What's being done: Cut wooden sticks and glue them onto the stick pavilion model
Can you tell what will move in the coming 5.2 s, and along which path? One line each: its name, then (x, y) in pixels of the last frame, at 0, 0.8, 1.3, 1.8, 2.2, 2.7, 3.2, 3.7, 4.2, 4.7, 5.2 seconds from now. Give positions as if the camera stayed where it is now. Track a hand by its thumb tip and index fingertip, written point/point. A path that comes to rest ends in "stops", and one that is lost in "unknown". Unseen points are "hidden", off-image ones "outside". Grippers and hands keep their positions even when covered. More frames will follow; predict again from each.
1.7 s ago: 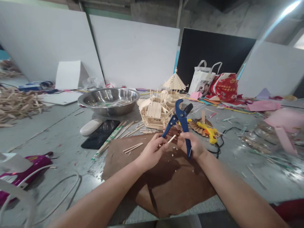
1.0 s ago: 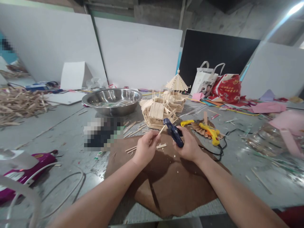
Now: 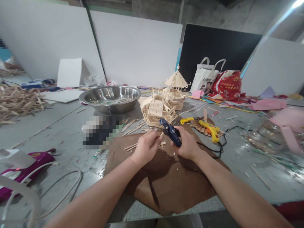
blue pipe cutter: (171, 132) (171, 132) (171, 131) (172, 130) (168, 132) (168, 132) (168, 132) (167, 131) (185, 122) stops
short wooden stick: (161, 135) (161, 133) (162, 132) (161, 130) (160, 133) (160, 133) (160, 133) (161, 131) (161, 125) (163, 115) (163, 114)
left hand: (161, 138)/(159, 144) (161, 137)/(161, 143) (162, 138)/(161, 144) (161, 136)/(161, 141) (161, 136)/(161, 141) (161, 137)/(161, 142) (162, 137)/(162, 141) (162, 137)/(162, 141) (162, 131)/(161, 135) (166, 118)/(165, 122) (165, 115)/(162, 118)
right hand: (173, 143)/(172, 130) (174, 142)/(173, 135) (173, 141)/(173, 139) (175, 140)/(174, 130) (173, 142)/(171, 131) (173, 142)/(171, 132) (172, 142)/(172, 134) (170, 141)/(171, 137) (182, 130)/(182, 128) stops

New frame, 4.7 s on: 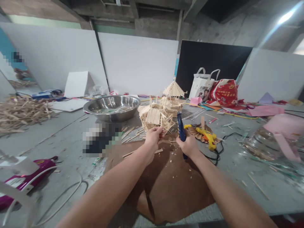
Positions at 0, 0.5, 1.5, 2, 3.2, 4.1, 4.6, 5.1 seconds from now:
blue pipe cutter: (181, 129) (180, 130) (173, 146) (176, 149) stops
yellow hot glue gun: (208, 136) (208, 136) (208, 136) (208, 136) (210, 126) (174, 109) (171, 108) (171, 108)
right hand: (179, 137)/(179, 135) (177, 139)/(178, 137) (173, 153)/(181, 146) (184, 133)/(187, 132) (205, 129)/(207, 129) (174, 116)/(177, 117) (172, 116)/(174, 114) (172, 115)/(174, 113)

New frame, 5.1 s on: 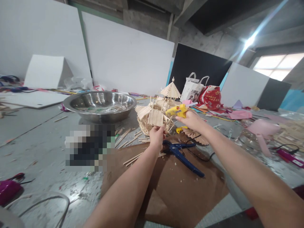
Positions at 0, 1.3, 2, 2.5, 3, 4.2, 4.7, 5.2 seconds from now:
left hand: (165, 125)/(162, 129) (169, 129)/(168, 133) (169, 129)/(167, 132) (168, 129)/(167, 132) (166, 126)/(164, 130) (164, 125)/(162, 128) stops
right hand: (177, 118)/(177, 115) (178, 121)/(178, 118) (176, 123)/(177, 121) (176, 122)/(178, 122) (177, 120)/(180, 121) (177, 120)/(177, 117) stops

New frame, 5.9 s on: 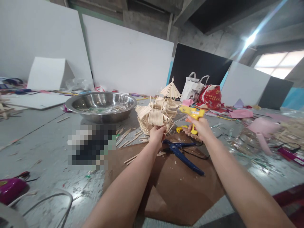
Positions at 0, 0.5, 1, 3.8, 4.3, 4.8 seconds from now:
yellow hot glue gun: (193, 114) (198, 130) (196, 134) stops
left hand: (166, 127)/(164, 128) (175, 135)/(174, 138) (179, 147)/(175, 149) (147, 126)/(145, 128) (164, 126)/(162, 131) (166, 129)/(164, 132)
right hand: (189, 117)/(188, 120) (200, 128)/(196, 128) (198, 131)/(193, 132) (195, 132)/(196, 137) (195, 132)/(195, 137) (195, 131)/(195, 139)

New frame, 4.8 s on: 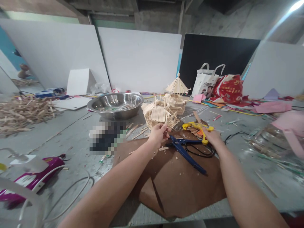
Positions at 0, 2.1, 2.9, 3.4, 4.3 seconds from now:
yellow hot glue gun: (203, 129) (213, 136) (211, 134) (206, 131) (212, 135)
left hand: (167, 124)/(166, 128) (133, 137)/(131, 138) (152, 145)/(152, 142) (152, 144)/(151, 146) (149, 144)/(157, 141)
right hand: (202, 127)/(203, 136) (213, 132)/(216, 140) (213, 130)/(217, 133) (206, 130)/(207, 130) (190, 137)/(188, 134)

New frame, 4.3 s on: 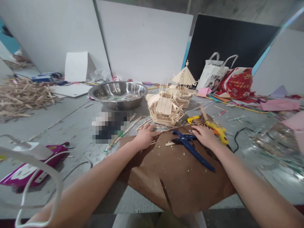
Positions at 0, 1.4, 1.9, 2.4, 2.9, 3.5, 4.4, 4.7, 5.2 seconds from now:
short wooden stick: hidden hidden hidden hidden (165, 110) (164, 112) (147, 107) (149, 105) (149, 105)
left hand: (153, 136)/(160, 134) (156, 130)/(160, 129) (162, 125)/(160, 127) (163, 125)/(163, 127) (165, 113)/(165, 120) (165, 112)/(164, 115) (147, 108)/(147, 112) (148, 107)/(149, 111) (149, 106)/(149, 111)
right hand: (194, 130)/(192, 128) (170, 127)/(171, 127) (170, 127)/(171, 128) (169, 124)/(170, 126) (174, 115)/(172, 113) (172, 118)/(171, 120) stops

